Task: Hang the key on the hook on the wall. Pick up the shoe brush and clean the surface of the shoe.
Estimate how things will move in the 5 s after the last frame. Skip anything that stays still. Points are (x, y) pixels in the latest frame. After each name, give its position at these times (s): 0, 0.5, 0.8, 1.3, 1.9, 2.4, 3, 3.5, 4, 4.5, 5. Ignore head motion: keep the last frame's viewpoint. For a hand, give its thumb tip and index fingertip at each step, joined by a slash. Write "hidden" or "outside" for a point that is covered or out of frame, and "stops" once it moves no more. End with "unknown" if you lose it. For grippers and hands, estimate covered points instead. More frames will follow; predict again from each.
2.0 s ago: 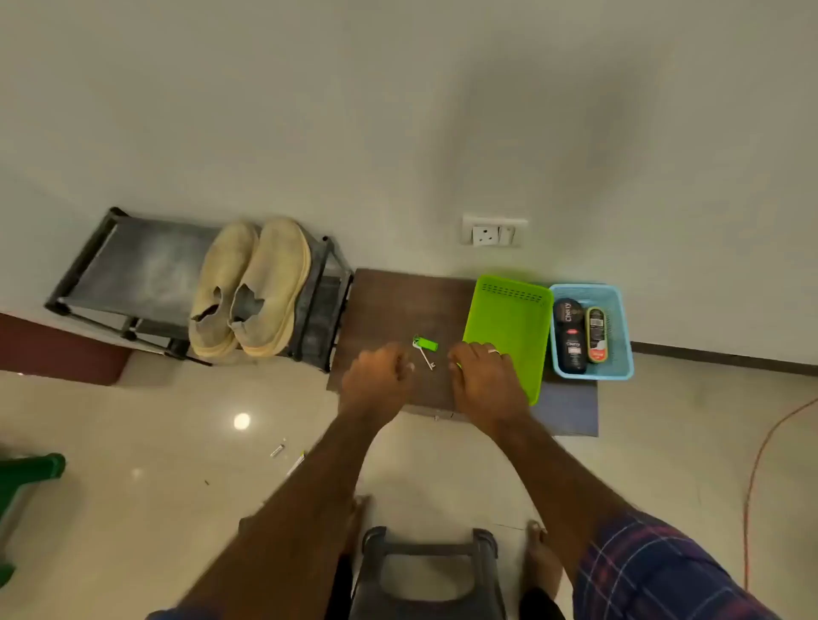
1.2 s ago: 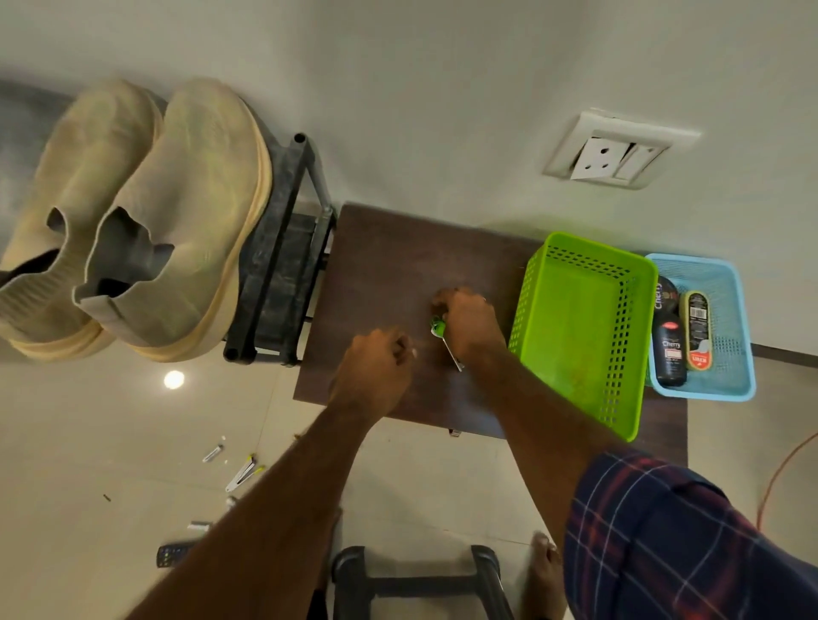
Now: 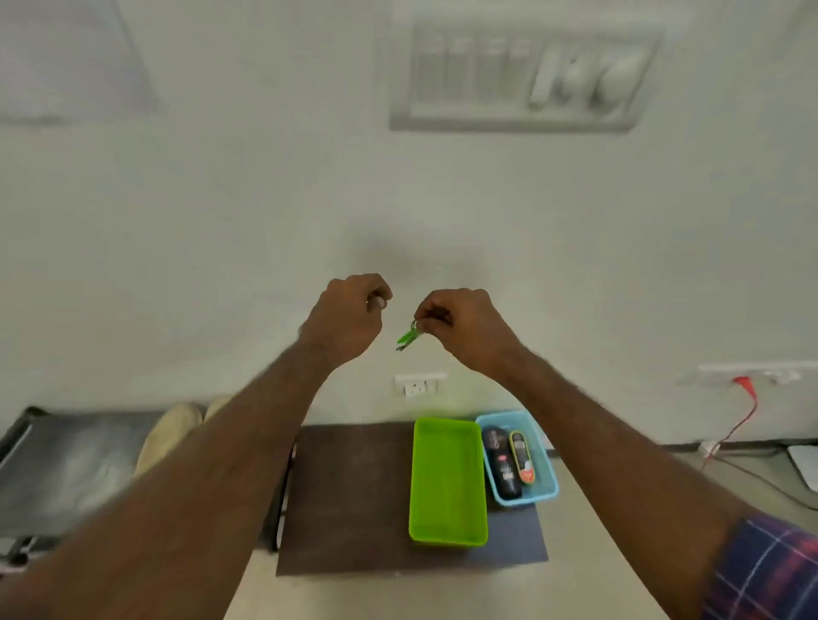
key with green tag: (408, 337) outside outside outside outside hidden hidden hidden hidden hidden hidden
black shoe brush: (506, 473) (506, 473) (506, 473) (506, 473) (506, 473) (506, 473) (506, 473) (506, 473) (506, 473) (502, 467) (511, 454)
left hand: (368, 300)/(388, 303) outside outside outside (509, 57)/(516, 75) (247, 423)/(254, 432) (273, 542)/(270, 559) (331, 548)/(328, 561) (447, 508)/(443, 495) (480, 485)/(479, 476) (469, 478)/(471, 472)
right hand: (424, 323)/(419, 325) outside outside outside (693, 11)/outside (344, 429)/(326, 425) (313, 534)/(304, 534) (347, 545)/(343, 545) (477, 497)/(472, 488) (499, 473)/(516, 451) (525, 453)/(520, 455)

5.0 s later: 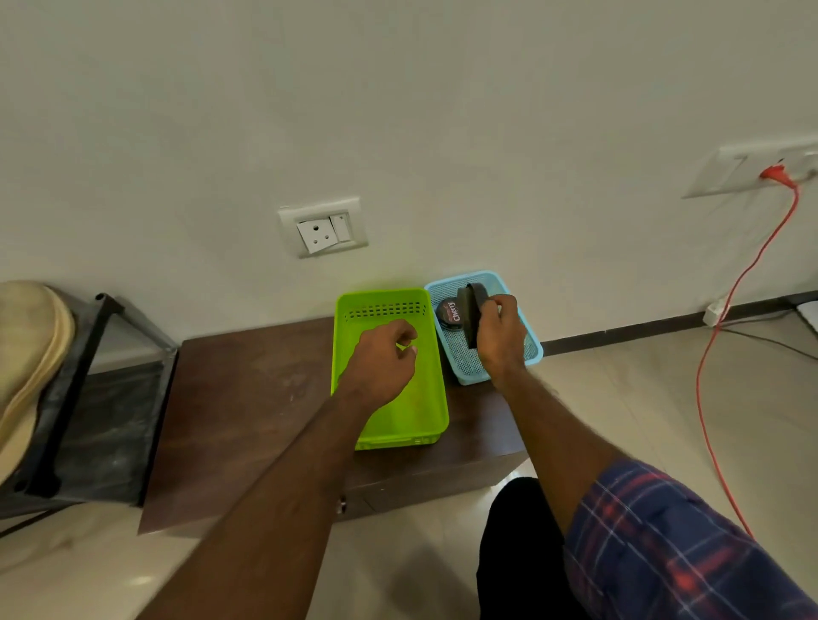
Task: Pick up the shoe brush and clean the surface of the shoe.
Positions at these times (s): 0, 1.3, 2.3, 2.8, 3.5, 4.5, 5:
black shoe brush: (472, 313) (131, 402) (277, 417) (282, 390) (266, 393) (271, 389) (266, 436)
beige slip-on shoe: (26, 364) (47, 354) (273, 373) (260, 387) (217, 387) (255, 391) (272, 401)
left hand: (409, 348)/(412, 339) outside (225, 436)/(233, 450) (180, 448)/(209, 458) (198, 441)/(223, 455) (199, 459)/(199, 488) (224, 407)/(211, 422)
right hand: (488, 300)/(483, 310) (75, 403)/(115, 378) (257, 444)/(277, 394) (260, 420)/(276, 385) (237, 421)/(260, 388) (242, 409)/(266, 381) (239, 466)/(254, 426)

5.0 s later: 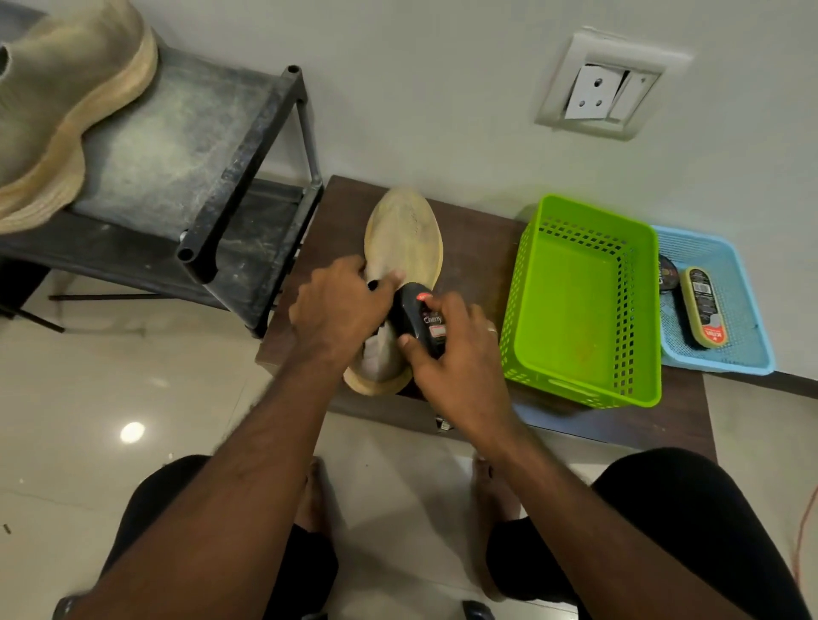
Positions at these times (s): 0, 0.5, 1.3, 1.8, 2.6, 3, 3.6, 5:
black shoe brush: (422, 320) (418, 304) (416, 298) (416, 244) (399, 258) (408, 240) (401, 261) (400, 284)
beige slip-on shoe: (396, 284) (387, 297) (389, 306) (390, 308) (386, 308) (386, 308) (382, 307) (390, 305)
left hand: (398, 266)/(365, 277) (364, 275)/(347, 290) (369, 278)/(355, 297) (372, 284)/(361, 294) (365, 280)/(357, 297) stops
right hand: (404, 340)/(427, 303) (404, 322)/(423, 286) (407, 317)/(422, 280) (406, 256)/(431, 225) (387, 277)/(403, 240) (393, 261)/(415, 228) (389, 276)/(412, 246) (393, 303)/(409, 266)

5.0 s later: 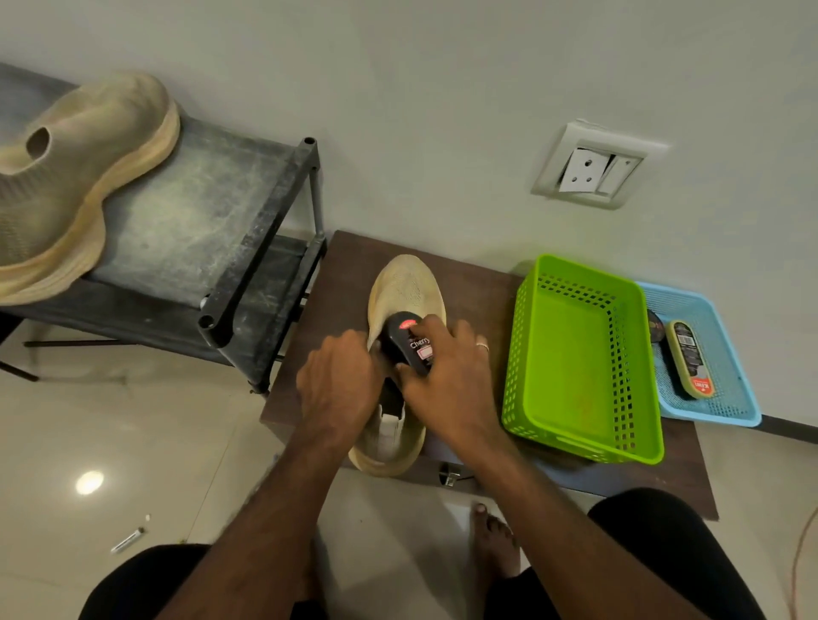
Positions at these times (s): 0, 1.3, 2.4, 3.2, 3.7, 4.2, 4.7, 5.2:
black shoe brush: (410, 344) (427, 299) (436, 321) (424, 254) (416, 261) (438, 378) (432, 355) (466, 354)
beige slip-on shoe: (399, 363) (398, 361) (397, 362) (398, 363) (393, 362) (395, 360) (401, 354) (400, 341)
left hand: (371, 336)/(362, 350) (372, 334)/(359, 344) (370, 338)/(359, 349) (364, 336)/(356, 346) (355, 336)/(351, 347) (370, 327)/(357, 343) (377, 391)/(378, 413) (367, 391)/(330, 373)
right hand: (403, 363)/(419, 325) (443, 331)/(426, 271) (436, 340)/(432, 297) (430, 270)/(430, 234) (417, 280)/(420, 241) (441, 381)/(426, 342) (433, 363)/(439, 325) (465, 372)/(497, 323)

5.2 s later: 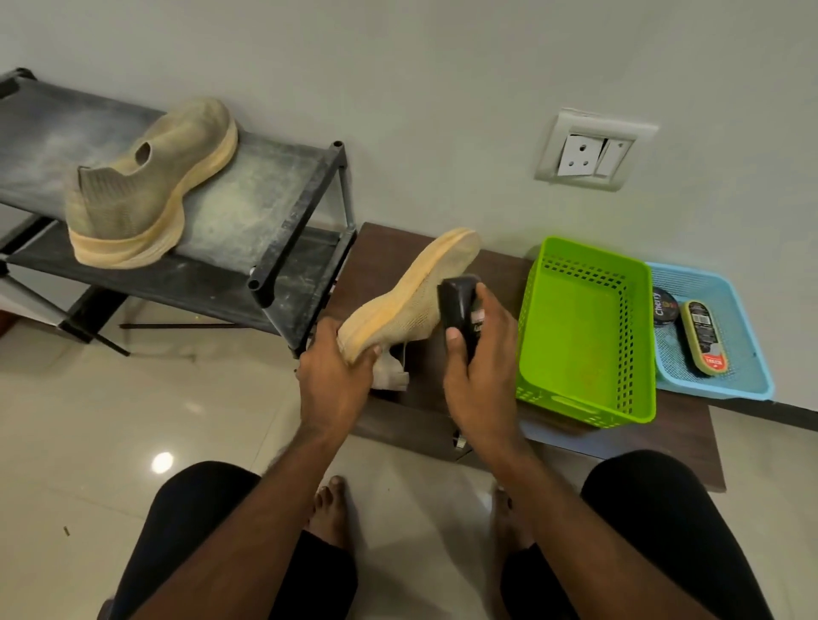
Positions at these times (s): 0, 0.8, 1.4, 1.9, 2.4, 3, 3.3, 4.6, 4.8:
black shoe brush: (460, 313) (399, 302) (445, 253) (420, 231) (431, 295) (384, 302) (419, 250) (461, 296) (423, 288)
beige slip-on shoe: (409, 307) (391, 300) (375, 292) (373, 296) (374, 293) (369, 292) (377, 292) (405, 299) (411, 298)
left hand: (381, 348)/(350, 332) (379, 344)/(338, 306) (352, 315)/(330, 301) (354, 314)/(343, 315) (353, 311)/(342, 311) (355, 306)/(344, 312) (370, 305)/(350, 306) (377, 314)/(380, 332) (385, 316)/(389, 316)
right hand: (459, 328)/(487, 286) (402, 326)/(407, 283) (439, 264)/(460, 238) (418, 248)/(430, 221) (434, 308)/(436, 272) (382, 314)/(386, 282) (417, 250)/(429, 228) (454, 297)/(477, 291) (417, 287)/(438, 279)

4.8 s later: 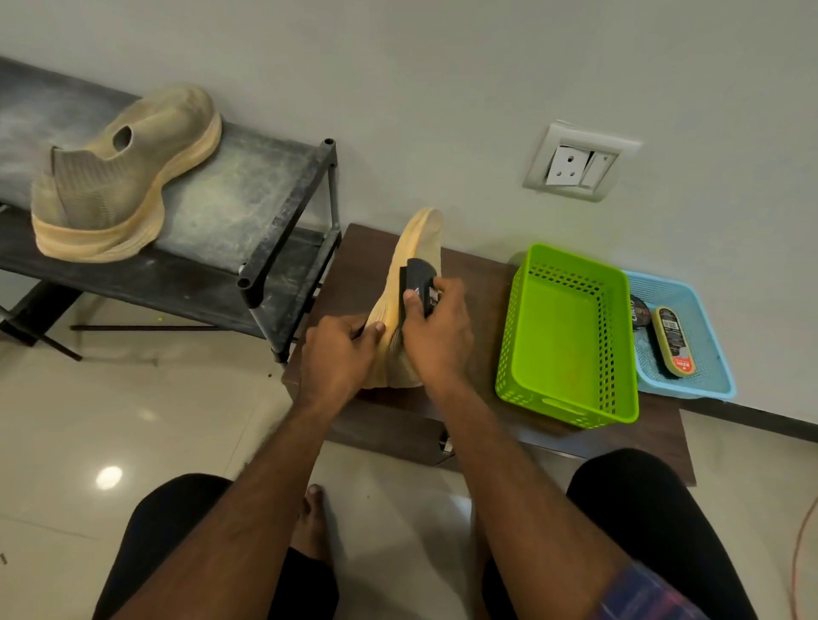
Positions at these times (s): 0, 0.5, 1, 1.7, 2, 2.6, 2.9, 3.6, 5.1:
black shoe brush: (418, 290) (441, 276) (421, 283) (459, 219) (460, 217) (417, 325) (418, 360) (432, 334) (449, 338)
beige slip-on shoe: (405, 300) (406, 302) (418, 306) (428, 308) (429, 309) (429, 291) (427, 288) (422, 294) (365, 282)
left hand: (380, 318)/(382, 318) (377, 316)/(377, 329) (396, 322)/(391, 316) (398, 321)/(388, 299) (402, 321)/(391, 301) (390, 321)/(402, 317) (399, 301)/(401, 340) (391, 303)/(383, 341) (416, 321)/(407, 325)
right hand: (412, 289)/(432, 281) (431, 291)/(451, 257) (422, 300)/(413, 265) (458, 228)/(467, 205) (454, 226)/(467, 205) (403, 331)/(424, 304) (389, 377)/(424, 344) (411, 348)/(442, 326) (439, 339)/(468, 322)

